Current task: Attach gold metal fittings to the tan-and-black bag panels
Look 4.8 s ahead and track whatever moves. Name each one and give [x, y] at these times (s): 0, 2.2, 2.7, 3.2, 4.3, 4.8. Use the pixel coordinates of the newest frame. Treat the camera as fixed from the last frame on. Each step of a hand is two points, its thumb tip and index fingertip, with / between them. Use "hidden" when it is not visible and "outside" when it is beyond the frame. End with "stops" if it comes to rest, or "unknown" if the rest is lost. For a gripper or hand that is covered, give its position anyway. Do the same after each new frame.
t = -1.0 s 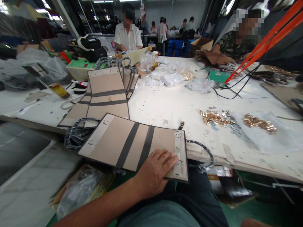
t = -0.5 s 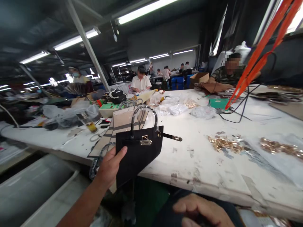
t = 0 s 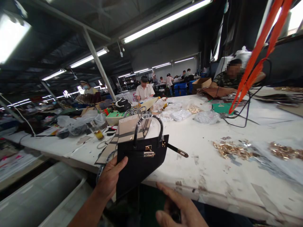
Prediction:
tan-and-black bag panel with handles: [140, 163] [201, 191] [231, 209] [236, 203] [235, 207] [233, 210]
tape-wrapped metal hand tool: [175, 213] hidden [210, 149] hidden [192, 170] [193, 169]
left hand: [129, 159]/[131, 150] [182, 207]/[188, 198] [186, 192]/[190, 194] [188, 191]/[193, 194] stops

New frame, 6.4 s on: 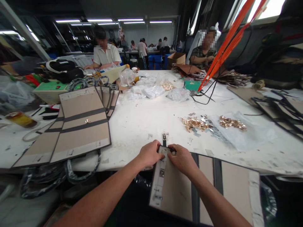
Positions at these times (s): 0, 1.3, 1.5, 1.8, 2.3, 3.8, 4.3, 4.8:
tan-and-black bag panel with handles: [206, 189] [184, 168] [190, 170] [199, 172] [204, 177] [204, 188] [208, 203] outside
tape-wrapped metal hand tool: [172, 151] [173, 154] [172, 153] [172, 152] [172, 150] [184, 144] stops
small gold metal fitting: [87, 121] [81, 126] [86, 122] [90, 122] [111, 120] [185, 119] [175, 173] outside
left hand: [163, 157]/[161, 149] [87, 124]/[81, 126] [89, 122]/[86, 125] [92, 122]/[91, 120] [111, 120]/[111, 125] [160, 169]/[155, 167] [163, 210]/[165, 200] outside
right hand: [170, 153]/[167, 148] [166, 153]/[166, 150] [166, 152]/[166, 150] [166, 150]/[166, 152] [167, 150]/[166, 151] [183, 122]/[184, 125] [179, 172]/[180, 178] outside

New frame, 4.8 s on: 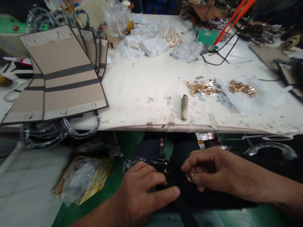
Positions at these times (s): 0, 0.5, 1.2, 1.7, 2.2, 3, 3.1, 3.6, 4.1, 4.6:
tan-and-black bag panel with handles: [199, 189] [193, 203] [199, 200] [198, 197] [198, 194] [196, 194] [196, 194] [197, 194] [195, 191] [194, 187]
small gold metal fitting: [189, 176] [173, 183] [179, 183] [181, 184] [178, 193] [177, 194] [177, 194] [180, 194] [177, 188] [174, 181]
left hand: [166, 192]/[178, 191] [165, 212]/[172, 213] [178, 213]/[191, 220] [173, 207]/[185, 216] [174, 207]/[187, 215] [168, 212]/[180, 213] [168, 213]/[180, 215] [168, 216]/[180, 216] [168, 202]/[178, 203] [164, 184]/[175, 189]
right hand: [189, 181]/[183, 178] [175, 187]/[174, 186] [180, 184]/[180, 187] [182, 187]/[184, 191] [180, 195]/[179, 199] unknown

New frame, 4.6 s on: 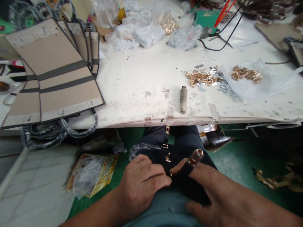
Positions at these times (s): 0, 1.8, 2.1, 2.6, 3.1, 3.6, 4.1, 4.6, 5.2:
tan-and-black bag panel with handles: [192, 180] [197, 141] [195, 131] [193, 131] [192, 130] [192, 130] [190, 132] [192, 130] [191, 130]
small silver backing plate: hidden hidden hidden hidden hidden [197, 87] [168, 95] [158, 105] [158, 106]
right hand: [189, 198]/[169, 171] [171, 126]/[166, 127] [161, 106]/[156, 107] [162, 105]/[161, 103] [193, 87]/[191, 87] [201, 89]/[199, 91] [172, 95]/[173, 97] [163, 111]/[158, 108] [163, 113]/[157, 108]

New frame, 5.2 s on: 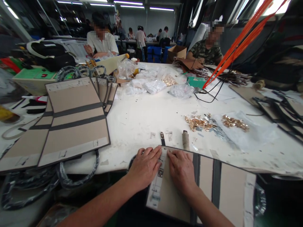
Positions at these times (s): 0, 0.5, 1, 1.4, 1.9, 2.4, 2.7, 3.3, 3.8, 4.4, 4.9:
tan-and-black bag panel with handles: [205, 186] [204, 188] [204, 192] [204, 192] [204, 192] [204, 192] [205, 192] [208, 196] [206, 193] [205, 190] [205, 190]
left hand: [160, 163]/[164, 151] [160, 162]/[164, 151] [161, 164]/[163, 152] [162, 164]/[162, 150] [161, 164]/[162, 150] [161, 164]/[162, 150] [160, 162]/[162, 149] [167, 154]/[159, 154] stops
right hand: [173, 159]/[166, 153] [171, 161]/[166, 152] [173, 156]/[169, 151] [168, 153]/[164, 153] [167, 152]/[164, 152] [166, 151]/[164, 152] [166, 151]/[167, 153] [167, 151]/[169, 155] [170, 156]/[168, 156] [170, 156]/[167, 157] [170, 158]/[169, 159]

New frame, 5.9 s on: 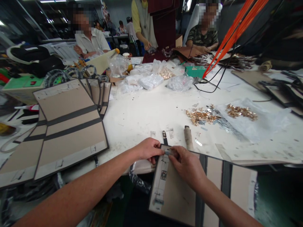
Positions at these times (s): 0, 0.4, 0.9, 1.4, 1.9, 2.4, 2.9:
tan-and-black bag panel with handles: [211, 189] [212, 190] [202, 165] [211, 171] [211, 190] [210, 190] [204, 190]
tape-wrapped metal hand tool: [188, 137] [188, 137] [183, 131] [205, 154] [181, 150] [171, 148] [168, 148]
right hand: [172, 156]/[171, 154] [177, 154]/[174, 154] [184, 133]/[185, 124] [207, 134]/[201, 146] [194, 127]/[193, 142] [167, 132]/[172, 148] [163, 131]/[169, 147]

